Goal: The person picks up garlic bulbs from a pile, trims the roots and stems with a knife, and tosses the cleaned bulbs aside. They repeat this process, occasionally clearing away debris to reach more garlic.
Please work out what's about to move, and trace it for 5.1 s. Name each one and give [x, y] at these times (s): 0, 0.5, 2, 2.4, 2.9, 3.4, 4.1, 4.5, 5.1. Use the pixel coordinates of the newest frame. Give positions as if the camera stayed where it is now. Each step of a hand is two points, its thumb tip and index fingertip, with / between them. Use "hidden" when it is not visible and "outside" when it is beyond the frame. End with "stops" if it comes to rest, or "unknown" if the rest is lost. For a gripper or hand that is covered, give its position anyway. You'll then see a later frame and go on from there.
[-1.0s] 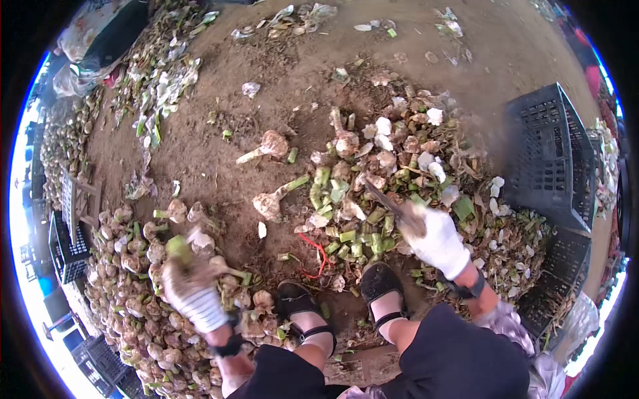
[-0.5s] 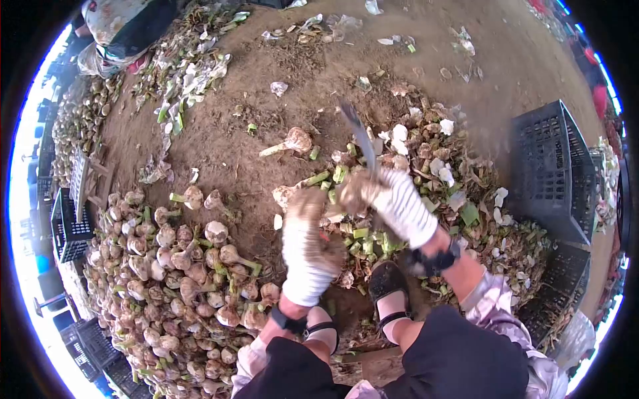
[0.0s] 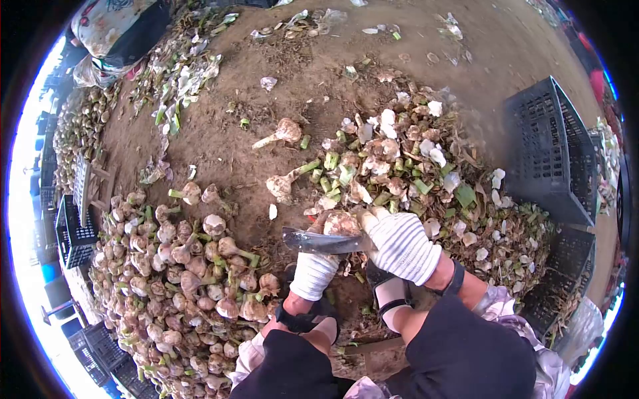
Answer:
knife: [329, 242] [339, 254] [298, 188] [303, 154] [333, 246] [400, 195] [354, 180] [335, 215] [261, 113]
garlic bulb with stem: [341, 224] [349, 241] hidden hidden hidden hidden hidden hidden hidden
garlic bulb with green stem: [280, 187] [280, 187] [280, 187] [294, 203] [340, 225] [349, 262] [333, 236] [316, 232] hidden
left hand: [345, 243]/[339, 217] [349, 252]/[352, 237] [178, 252]/[158, 247] [301, 217]/[288, 194] [340, 233]/[338, 213] [345, 242]/[350, 231] [335, 226]/[334, 218] [317, 226]/[314, 214] [183, 247]/[170, 233]
right hand: [372, 244]/[367, 221] [381, 244]/[380, 233] [324, 203]/[322, 174] [295, 199]/[294, 186] [374, 248]/[369, 223] [423, 214]/[422, 203] [348, 227]/[346, 232] [355, 224]/[352, 209] [279, 136]/[296, 123]

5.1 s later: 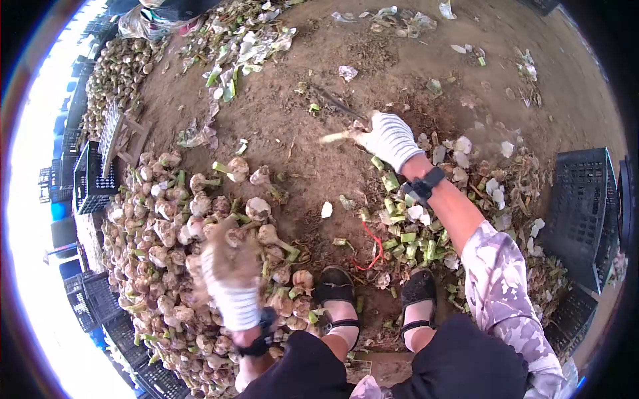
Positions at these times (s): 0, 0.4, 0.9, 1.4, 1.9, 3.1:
knife: [339, 105] [377, 234] [386, 277] [460, 220] [445, 207] [434, 228]
garlic bulb with pale stem: [361, 130] [376, 245] [401, 258] [403, 288] [382, 244] [265, 247]
left hand: [233, 240]/[217, 219] [385, 263]/[392, 234] [411, 270]/[397, 233] [404, 273]/[406, 262] [389, 245]/[380, 220] [277, 244]/[268, 229]
right hand: [355, 135]/[373, 125] [399, 254]/[388, 223] [427, 282]/[429, 268] [476, 235]/[477, 237] [423, 247]/[413, 246] [428, 240]/[425, 220]

